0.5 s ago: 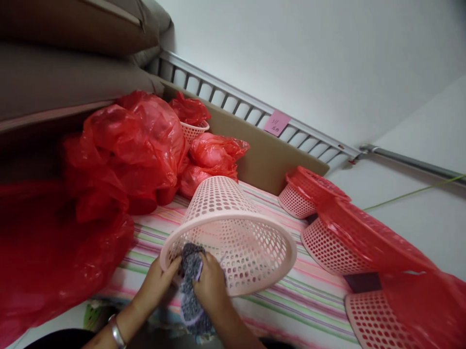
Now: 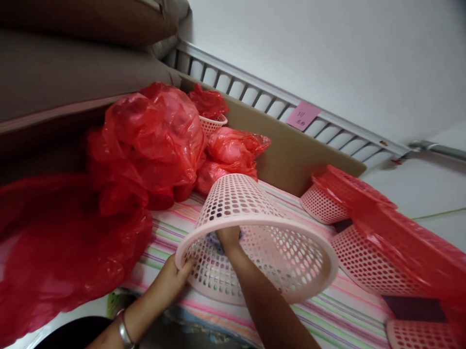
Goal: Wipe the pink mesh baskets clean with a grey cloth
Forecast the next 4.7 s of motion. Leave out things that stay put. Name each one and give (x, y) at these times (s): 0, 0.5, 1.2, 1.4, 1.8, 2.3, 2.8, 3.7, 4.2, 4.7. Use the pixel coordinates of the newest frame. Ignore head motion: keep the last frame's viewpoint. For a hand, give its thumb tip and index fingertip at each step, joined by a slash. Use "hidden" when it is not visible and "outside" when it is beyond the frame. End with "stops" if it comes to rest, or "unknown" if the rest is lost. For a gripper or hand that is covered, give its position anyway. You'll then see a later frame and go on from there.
pink mesh basket: (251, 239) (248, 234) (261, 252) (263, 252) (260, 244) (251, 245) (259, 244) (246, 245) (254, 242) (250, 238)
grey cloth: (217, 240) (210, 251) (223, 283) (226, 255) (229, 238) (210, 292) (229, 231) (213, 288) (222, 238) (215, 249)
left hand: (198, 256)/(200, 241) (199, 253)/(201, 239) (207, 253)/(211, 244) (205, 252)/(208, 240) (205, 252)/(207, 236) (203, 253)/(204, 240) (205, 253)/(205, 241) (198, 246)/(201, 235) (201, 254)/(205, 238) (204, 253)/(201, 235)
right hand: (218, 218)/(218, 212) (214, 235)/(213, 225) (234, 272)/(229, 249) (233, 238)/(230, 226) (229, 215)/(227, 213) (219, 282)/(215, 256) (226, 208)/(223, 205) (221, 279)/(213, 257) (224, 216)/(221, 212) (219, 230)/(217, 222)

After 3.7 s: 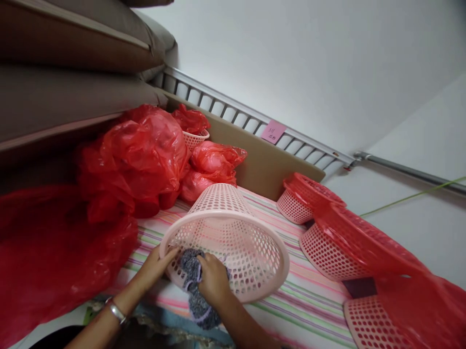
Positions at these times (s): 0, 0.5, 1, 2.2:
grey cloth: (196, 287) (206, 241) (199, 251) (200, 251)
left hand: (181, 246)/(185, 238) (184, 254)/(188, 240) (187, 253)/(185, 238) (188, 258)/(186, 244)
right hand: (203, 277)/(197, 259) (207, 221)/(205, 217) (202, 233)/(201, 227) (198, 229)/(199, 224)

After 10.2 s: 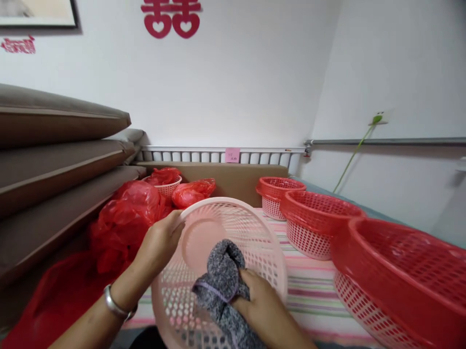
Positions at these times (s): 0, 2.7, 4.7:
pink mesh basket: (217, 262) (209, 254) hidden
grey cloth: (224, 291) (229, 278) (204, 302)
left hand: (185, 221)/(189, 220) (236, 300)/(230, 274) (214, 314)/(212, 288)
right hand: (236, 292)/(227, 278) (232, 271)/(233, 272) unknown

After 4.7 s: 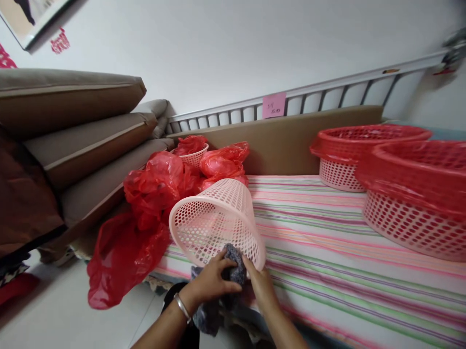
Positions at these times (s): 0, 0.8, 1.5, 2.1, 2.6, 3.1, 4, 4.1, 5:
pink mesh basket: hidden (231, 231) (223, 224) (225, 235) (216, 235) (218, 223) (229, 221) (231, 221) (227, 223)
grey cloth: (227, 276) (196, 262) (210, 276) (192, 273) (209, 282) (205, 276) (233, 266) (234, 268) (201, 260)
left hand: (237, 292)/(237, 264) (226, 273)/(232, 263) (247, 274)/(249, 259) (223, 280)/(228, 267) (237, 287)/(242, 272) (232, 278)/(238, 269) (244, 273)/(243, 248) (239, 274)/(241, 248) (219, 259)/(226, 243)

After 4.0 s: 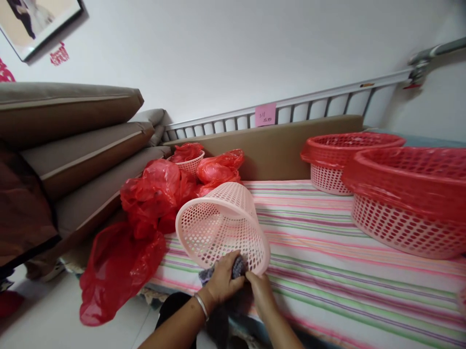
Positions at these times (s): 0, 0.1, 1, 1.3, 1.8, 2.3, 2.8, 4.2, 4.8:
pink mesh basket: (225, 226) (226, 226) (222, 228) (219, 224) (223, 228) (220, 229) (220, 225) hidden (212, 226)
grey cloth: (229, 271) (230, 274) (197, 267) (238, 259) (222, 267) (198, 261) (221, 276) (227, 287) (218, 287)
left hand: (240, 278)/(239, 253) (235, 279)/(237, 253) (215, 265)/(222, 249) (237, 265)/(240, 236) (228, 272)/(240, 259) (217, 264)/(226, 249) (218, 249)/(221, 247) (221, 277)/(233, 264) (208, 278)/(223, 265)

